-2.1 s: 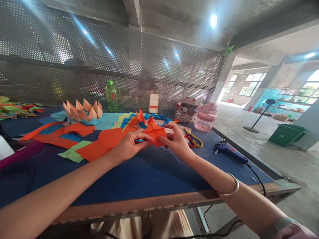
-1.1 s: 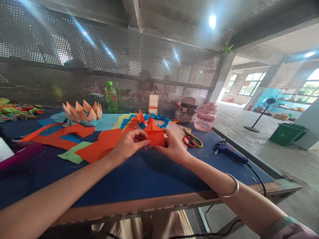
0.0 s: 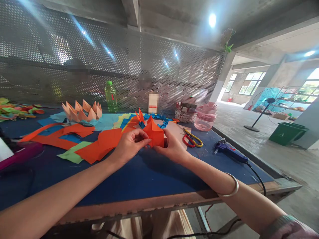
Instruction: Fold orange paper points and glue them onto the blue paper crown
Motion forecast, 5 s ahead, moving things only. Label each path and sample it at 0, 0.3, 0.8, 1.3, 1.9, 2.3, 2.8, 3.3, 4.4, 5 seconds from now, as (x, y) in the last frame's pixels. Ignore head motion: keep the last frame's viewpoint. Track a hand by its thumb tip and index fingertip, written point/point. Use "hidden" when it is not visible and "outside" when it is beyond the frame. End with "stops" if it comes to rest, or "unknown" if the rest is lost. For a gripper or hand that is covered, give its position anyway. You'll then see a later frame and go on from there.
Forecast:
left hand: (155, 140)/(147, 140) (153, 141)/(147, 140) (154, 143)/(149, 140) (156, 142)/(144, 128) (155, 141)/(151, 129) (151, 136)/(152, 130) (154, 138)/(151, 137) (153, 137)/(149, 138) (155, 141)/(152, 139) (157, 141)/(155, 139)
right hand: (153, 149)/(156, 135) (151, 148)/(155, 135) (151, 149)/(156, 135) (151, 150)/(155, 136) (151, 151)/(155, 135) (151, 150)/(155, 135) (152, 145)/(155, 133) (157, 145)/(150, 142) (153, 140)/(157, 143) (156, 138)/(162, 142)

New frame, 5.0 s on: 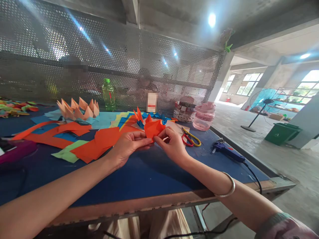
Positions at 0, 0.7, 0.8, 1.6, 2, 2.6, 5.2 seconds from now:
folded orange paper piece: (154, 128) (153, 128) (153, 128) (153, 130) (154, 131) (148, 131) (145, 155)
left hand: (155, 140)/(153, 138) (155, 140)/(152, 138) (155, 141)/(152, 137) (156, 142)/(151, 137) (156, 143)/(151, 137) (148, 141)/(145, 136) (134, 165)/(140, 167)
right hand: (155, 137)/(160, 142) (153, 137)/(165, 124) (153, 138)/(163, 125) (151, 141)/(160, 128) (151, 143)/(159, 128) (160, 141)/(156, 130) (150, 162)/(145, 162)

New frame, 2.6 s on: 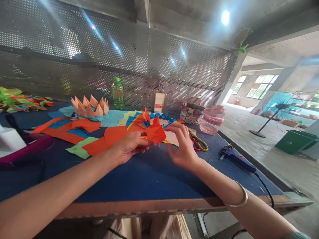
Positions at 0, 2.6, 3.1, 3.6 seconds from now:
folded orange paper piece: (156, 132) (152, 156) stops
left hand: (156, 143)/(153, 137) (142, 165)/(148, 168) unknown
right hand: (168, 143)/(164, 132) (157, 163)/(152, 163) (158, 165)/(149, 169) (155, 163)/(157, 164)

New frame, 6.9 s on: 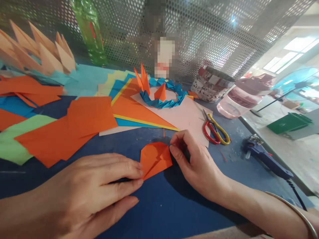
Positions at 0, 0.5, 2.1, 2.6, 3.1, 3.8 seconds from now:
folded orange paper piece: (156, 159) (155, 160) (155, 181) (150, 170) (147, 166) (146, 171)
right hand: (173, 149)/(173, 149) (170, 155)/(170, 155) (167, 175)/(156, 177) (157, 192)/(161, 182) (162, 184)/(158, 186) (159, 186)/(158, 189)

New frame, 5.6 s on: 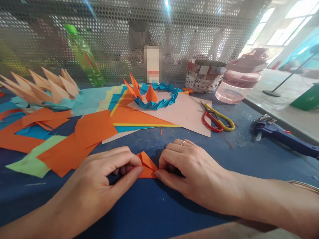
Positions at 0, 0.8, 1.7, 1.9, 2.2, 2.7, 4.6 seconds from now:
folded orange paper piece: (146, 166) (145, 166) (146, 165) (146, 166) (147, 167) (147, 167) (138, 167)
left hand: (142, 166)/(137, 172) (139, 173)/(150, 170) (139, 172)/(149, 172) (139, 172)/(147, 172) (140, 172)/(147, 174) (138, 171)/(144, 174) unknown
right hand: (158, 170)/(166, 173) (158, 172)/(160, 177) (165, 172)/(152, 177) (170, 174)/(162, 187) (176, 171)/(164, 184) (175, 175)/(172, 187) (174, 185)/(151, 186)

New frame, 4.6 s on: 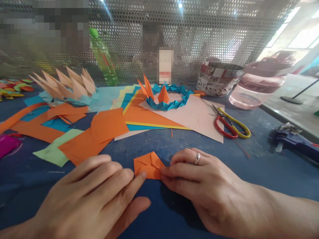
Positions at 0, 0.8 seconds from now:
right hand: (185, 189)/(161, 187) (184, 181)/(162, 181)

